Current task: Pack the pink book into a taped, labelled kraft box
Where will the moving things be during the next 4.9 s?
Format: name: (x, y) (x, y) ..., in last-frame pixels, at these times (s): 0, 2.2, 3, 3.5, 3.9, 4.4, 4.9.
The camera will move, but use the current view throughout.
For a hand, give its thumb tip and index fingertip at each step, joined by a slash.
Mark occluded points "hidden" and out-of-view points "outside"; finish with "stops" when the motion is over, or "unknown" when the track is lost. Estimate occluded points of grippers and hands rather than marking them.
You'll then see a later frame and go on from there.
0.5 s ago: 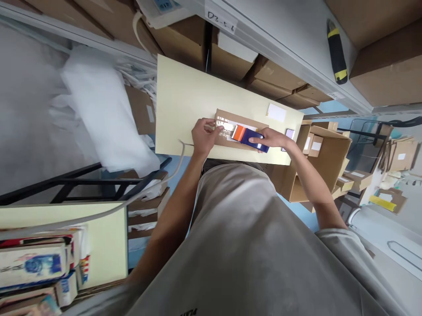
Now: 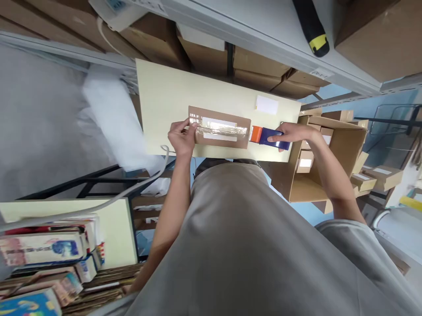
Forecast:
kraft cardboard box: (219, 128) (221, 129) (204, 107) (191, 109) stops
orange and blue tape dispenser: (267, 137) (265, 134) (265, 134) (265, 134) (264, 132) (253, 133) (232, 151)
left hand: (196, 124)/(194, 122) (207, 126)/(200, 123) (183, 125)/(178, 116) (196, 136)/(180, 122) (218, 145)/(209, 135) (241, 157)/(240, 152) (235, 164)/(233, 161)
right hand: (264, 145)/(278, 147) (246, 128)/(250, 120) (229, 131)/(234, 125) (230, 139)/(235, 130) (258, 139)/(265, 134) (252, 139)/(253, 138) (233, 160)/(232, 157)

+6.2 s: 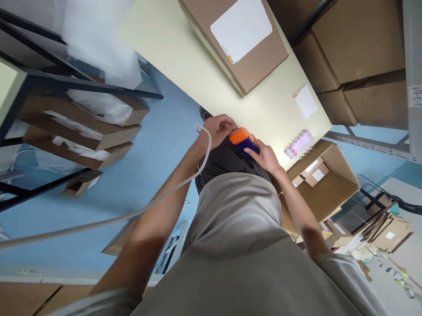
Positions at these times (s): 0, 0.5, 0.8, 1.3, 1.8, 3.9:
kraft cardboard box: (235, 37) (235, 37) (235, 37) (235, 37) (241, 10) (233, 37)
orange and blue tape dispenser: (243, 142) (274, 133) (270, 126) (268, 125) (253, 127) (215, 89)
left hand: (237, 128)/(233, 128) (220, 90)/(214, 92) (222, 77)/(216, 78) (223, 70)/(214, 69) (255, 68)/(240, 44) (276, 67)/(269, 37)
right hand: (243, 149)/(252, 150) (270, 141)/(277, 139) (264, 133)/(274, 130) (262, 131)/(270, 131) (251, 135)/(256, 136) (227, 109)/(219, 107)

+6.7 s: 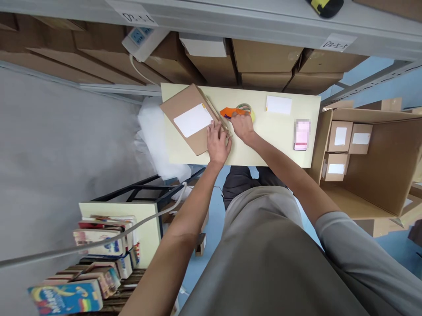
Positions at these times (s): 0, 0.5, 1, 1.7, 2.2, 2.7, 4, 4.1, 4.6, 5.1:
kraft cardboard box: (193, 118) (194, 119) (189, 116) (178, 116) (195, 117) (196, 118) (195, 116) (193, 116) (200, 124) (218, 128)
orange and blue tape dispenser: (237, 113) (250, 103) (253, 117) outside hidden hidden hidden hidden hidden hidden
left hand: (230, 137)/(230, 133) (229, 139)/(232, 138) (229, 138)/(229, 131) (208, 91)/(198, 66) (214, 136)/(211, 124) (213, 136)/(209, 123) (212, 135)/(210, 122) (213, 134)/(211, 122) (203, 87)/(188, 78) (194, 120)/(189, 114)
right hand: (230, 119)/(232, 118) (244, 111)/(250, 110) (249, 132)/(252, 124) outside (234, 134)/(237, 134) (226, 120)/(227, 123) (226, 123)/(220, 121) (223, 124)/(216, 123) (237, 134)/(229, 140) (244, 145)/(242, 140)

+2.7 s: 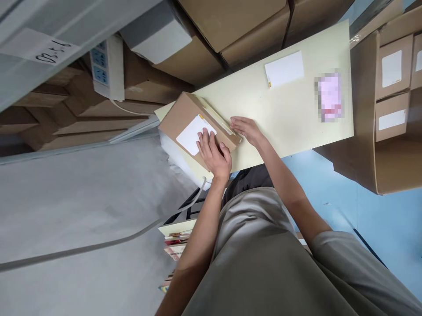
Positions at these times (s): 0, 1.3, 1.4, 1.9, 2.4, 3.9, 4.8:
kraft cardboard box: (198, 131) (195, 129) (194, 130) (206, 133) (224, 135) (249, 132) (252, 143)
left hand: (222, 143)/(213, 130) (221, 142)/(213, 128) (222, 142)/(214, 128) (186, 91)/(168, 86) (194, 138)/(187, 132) (241, 160)/(229, 146) (227, 160)/(222, 148)
right hand: (228, 118)/(231, 120) (229, 123)/(223, 122) (227, 126)/(220, 126) (248, 129)/(241, 138) (260, 146)/(255, 137) (270, 148)/(277, 132) (277, 150)/(282, 135)

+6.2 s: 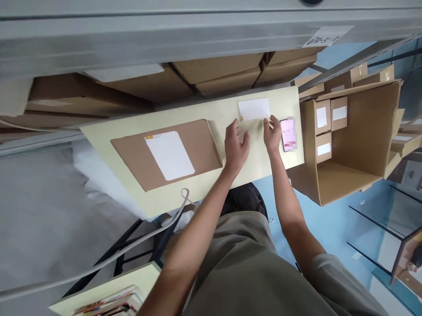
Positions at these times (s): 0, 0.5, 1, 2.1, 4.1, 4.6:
white shipping label: (254, 109) (251, 109) (252, 110) (279, 102) (296, 114) (227, 165)
left hand: (247, 129)/(238, 118) (242, 121)/(242, 114) (243, 117)/(240, 117) (267, 118)/(265, 102) unknown
right hand: (266, 116)/(267, 113) (264, 112)/(265, 110) (265, 112)/(264, 110) (291, 92)/(286, 97) (312, 112)/(301, 117) (223, 176)/(224, 173)

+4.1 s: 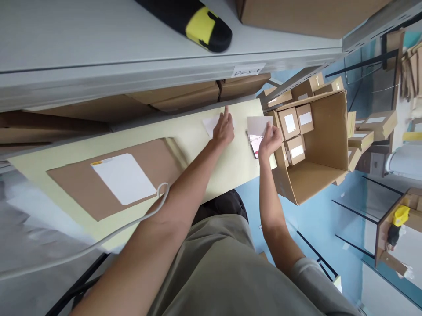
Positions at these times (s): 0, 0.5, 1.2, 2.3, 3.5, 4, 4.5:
white shipping label: (259, 126) (185, 182) (112, 268) outside outside outside outside
right hand: (272, 123)/(265, 127) (186, 194)/(188, 191) (146, 276)/(153, 243) outside outside outside outside/(169, 298)

